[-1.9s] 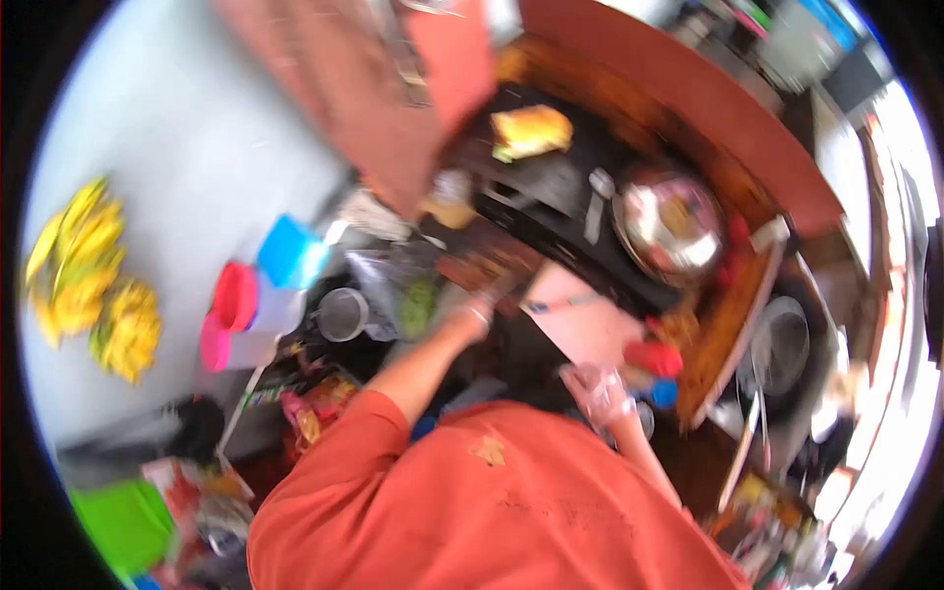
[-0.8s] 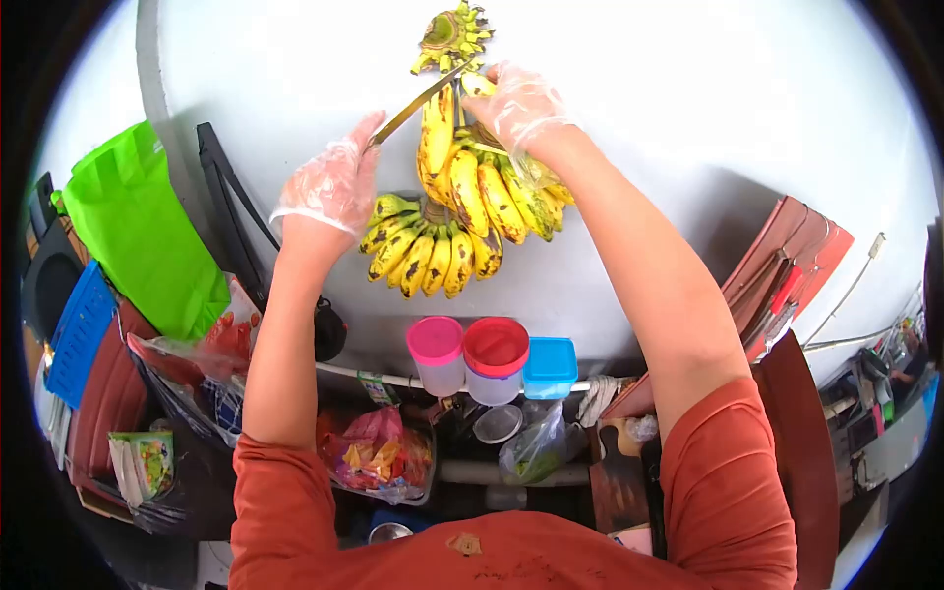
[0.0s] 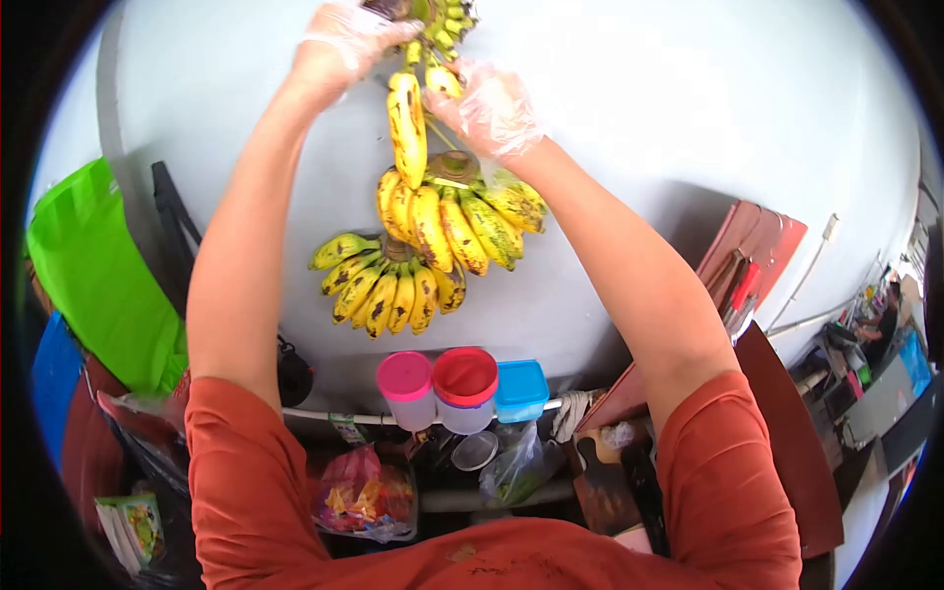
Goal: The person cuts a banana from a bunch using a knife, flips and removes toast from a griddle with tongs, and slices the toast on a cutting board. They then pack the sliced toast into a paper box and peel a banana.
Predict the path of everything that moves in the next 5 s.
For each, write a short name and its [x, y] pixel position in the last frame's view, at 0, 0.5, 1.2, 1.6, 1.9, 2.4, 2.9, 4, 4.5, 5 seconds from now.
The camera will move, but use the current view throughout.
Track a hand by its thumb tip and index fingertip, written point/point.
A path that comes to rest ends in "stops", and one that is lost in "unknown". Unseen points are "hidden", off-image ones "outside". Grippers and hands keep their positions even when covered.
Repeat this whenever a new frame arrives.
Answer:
large white-handled knife: [386, 9] [783, 252] [655, 555] [636, 565] [642, 564] [644, 564] [639, 565] [647, 566] [627, 522] [608, 511]
green banana crown stem: [440, 19] [729, 312] [649, 576] [650, 550] stops
pair of yellow bananas: [417, 115] [668, 419] outside [642, 567] [638, 573] [637, 572] [637, 572] [656, 569] [654, 575] [648, 587]
left hand: [417, 30]/[389, 40] [726, 317]/[727, 273] [628, 562]/[625, 555] [608, 567]/[620, 558] [605, 575]/[634, 562] [618, 573]/[642, 561] [612, 574]/[634, 564] [628, 568]/[639, 560] [609, 529]/[619, 520] [590, 517]/[595, 511]
right hand: [427, 96]/[448, 82] [704, 391]/[699, 347] outside/[621, 586] [637, 576]/[655, 571] [635, 574]/[657, 576] [632, 573]/[653, 577] [633, 572]/[652, 576] [649, 577]/[659, 577] [648, 581]/[666, 580] [640, 549]/[648, 539]

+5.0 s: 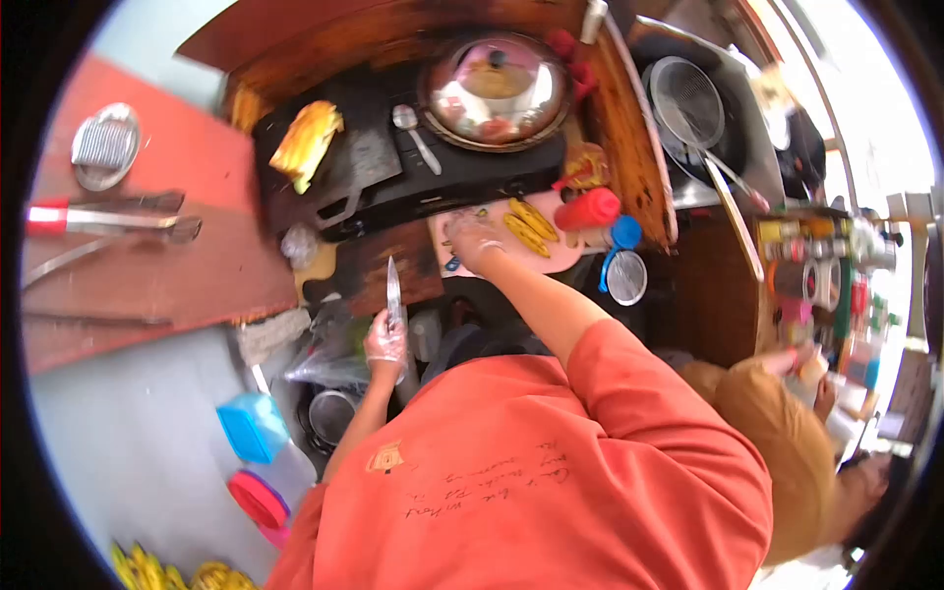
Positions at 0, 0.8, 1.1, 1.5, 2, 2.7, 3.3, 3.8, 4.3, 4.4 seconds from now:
large white-handled knife: [394, 295] [387, 305] [384, 322] [369, 358] [395, 361] [469, 263] [486, 238] [471, 240] stops
green banana crown stem: [459, 232] [679, 329] hidden hidden hidden hidden hidden hidden hidden hidden
left hand: [399, 323]/[392, 311] [396, 337]/[396, 323] [391, 353]/[385, 340] [372, 383]/[370, 377] [407, 387]/[399, 377] [463, 282]/[466, 268] [459, 235]/[463, 225] [53, 310]/[53, 294] [66, 211]/[68, 202] [67, 217]/[68, 209]
right hand: [464, 244]/[452, 228] [674, 339]/[676, 318] [651, 280]/[644, 270] [617, 270]/[615, 268] [596, 269]/[595, 263] [635, 275]/[636, 263] [592, 338]/[587, 335] [552, 296]/[545, 292] [549, 315]/[542, 309] [548, 320]/[541, 312]

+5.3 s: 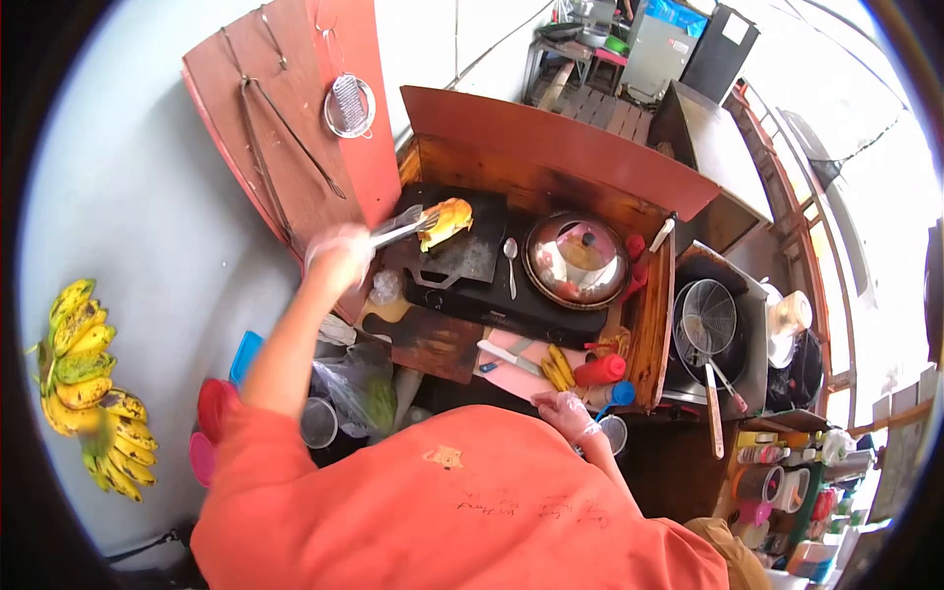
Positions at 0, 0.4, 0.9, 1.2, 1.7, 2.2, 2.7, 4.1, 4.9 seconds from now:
large white-handled knife: [509, 357] [509, 357] [509, 357] [509, 357] [509, 357] [509, 357] [509, 357] [315, 415] hidden
red-handled metal tongs: [389, 233] [386, 276] [415, 230] [402, 246] [417, 248] [349, 135] [323, 151] [310, 135] [310, 135]
toasted sandwich: [445, 221] [445, 221] [449, 201] [447, 220] stops
left hand: [357, 255]/[353, 256] [371, 291]/[374, 296] [402, 249]/[403, 252] [381, 259]/[375, 258] [368, 264]/[367, 259] [310, 111]/[309, 114] [308, 135]/[316, 133] [352, 452]/[352, 451] unknown
right hand: [543, 408]/[538, 400] [538, 413]/[534, 405] [530, 421]/[526, 413] [523, 410]/[518, 402] [514, 404]/[510, 397] [518, 410]/[515, 403] [516, 405]/[515, 401] [433, 392]/[441, 377] [82, 448]/[60, 408]

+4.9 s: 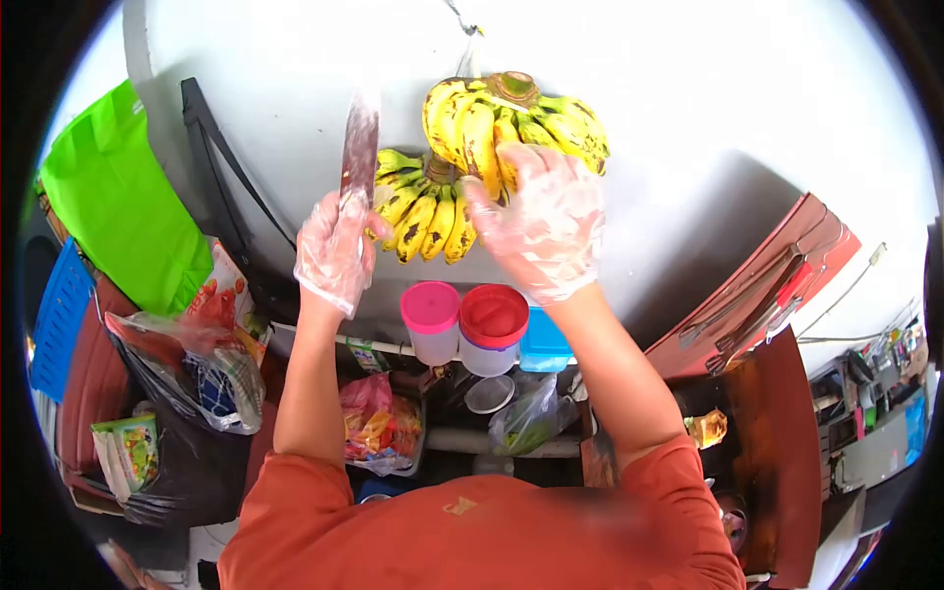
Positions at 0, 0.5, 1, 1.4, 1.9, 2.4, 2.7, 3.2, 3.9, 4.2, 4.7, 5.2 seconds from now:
large white-handled knife: [358, 159] [366, 107] [398, 84] [426, 77] [466, 70] [447, 62] [438, 47] [436, 65] [410, 52] [374, 22] [317, 14] [386, 4]
single spotted yellow banana: [437, 111] [437, 111] [437, 111] [437, 111] [437, 111] [437, 111] [437, 111] [437, 111] [423, 102] [422, 86] [424, 96] [421, 103]
left hand: [355, 197]/[369, 206] [371, 122]/[375, 144] [392, 106]/[393, 94] [411, 118]/[413, 100] [421, 108]/[432, 71] [418, 95]/[427, 62] [402, 88]/[408, 56] [436, 111]/[429, 103] [411, 89]/[412, 86] [365, 47]/[374, 72] [320, 40]/[322, 64] [391, 19]/[373, 58]
right hand: [476, 185]/[518, 144] [463, 150]/[495, 129] [457, 179]/[488, 135] [503, 191]/[489, 191] [491, 145]/[470, 162] [461, 139]/[486, 155] [453, 146]/[487, 165] [392, 204]/[429, 201] [375, 123]/[407, 114] [426, 74]/[397, 85] [398, 95]/[434, 94] [395, 111]/[429, 112]

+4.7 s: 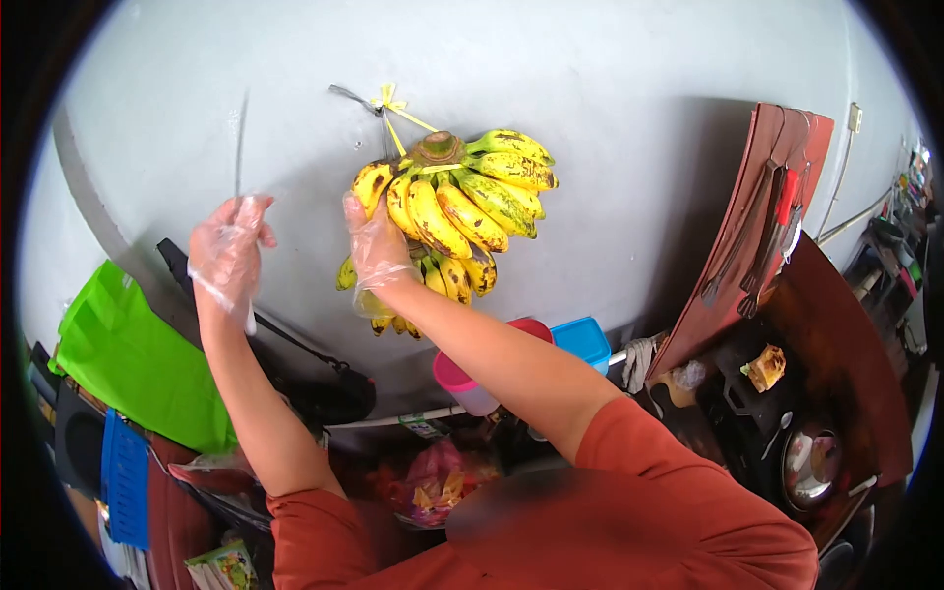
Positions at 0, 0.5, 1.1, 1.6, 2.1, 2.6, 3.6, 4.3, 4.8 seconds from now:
large white-handled knife: [239, 165] [290, 132] [262, 167] [297, 178] [365, 142] [387, 148] [278, 191] [655, 457] [714, 495]
single spotted yellow banana: [369, 186] [369, 194] [370, 203] [363, 212] [364, 208] [366, 212] [369, 329] [689, 495] [726, 510]
left hand: [252, 189]/[265, 202] [299, 145]/[306, 179] [297, 188]/[298, 198] [301, 182]/[325, 190] [346, 165]/[339, 179] [362, 171]/[360, 174] [259, 241]/[270, 223] [645, 461]/[643, 464] [703, 494]/[713, 492]
right hand: [344, 197]/[377, 180] [348, 213]/[379, 198] [354, 228]/[384, 206] [350, 236]/[369, 202] [346, 230]/[350, 213] [348, 236]/[354, 216] [377, 363]/[365, 317] [683, 497]/[699, 489] [722, 520]/[738, 515]

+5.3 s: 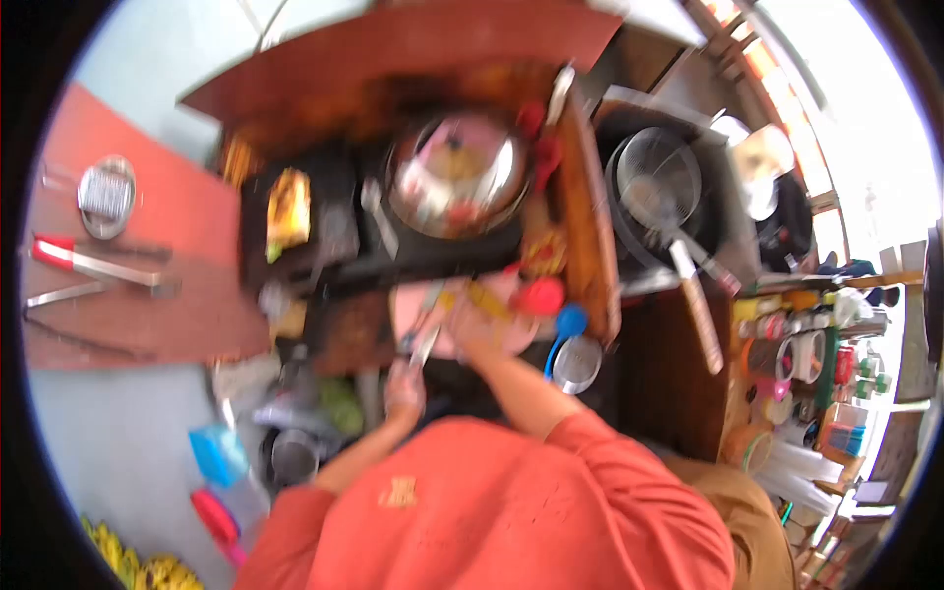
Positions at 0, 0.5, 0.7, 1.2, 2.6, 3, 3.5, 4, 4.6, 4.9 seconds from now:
large white-handled knife: [423, 348] [438, 310] [435, 305] [428, 333] stops
red-handled metal tongs: [100, 265] [100, 265] [100, 265] [100, 265] [271, 321] [298, 283] [313, 254] [289, 235] [263, 337] [298, 327]
toasted sandwich: [288, 209] [288, 209] [288, 209] [288, 209] [288, 209] [288, 209] [276, 192] [264, 192] [261, 232] [261, 232]
left hand: [418, 368]/[419, 363] [440, 327]/[434, 313] [442, 323]/[439, 312] [288, 300]/[284, 309] [262, 365]/[267, 369] [300, 307]/[307, 308] [310, 269]/[316, 271] [286, 256]/[290, 256] [265, 377]/[269, 375] [290, 357]/[303, 352]
right hand: [453, 312]/[458, 300] [450, 318]/[462, 302] [456, 330]/[466, 314] [435, 348]/[447, 328] [320, 338]/[332, 317] [381, 361]/[385, 346] [431, 364]/[428, 358] [457, 364]/[454, 359] [445, 363]/[442, 361] [445, 367]/[440, 366]

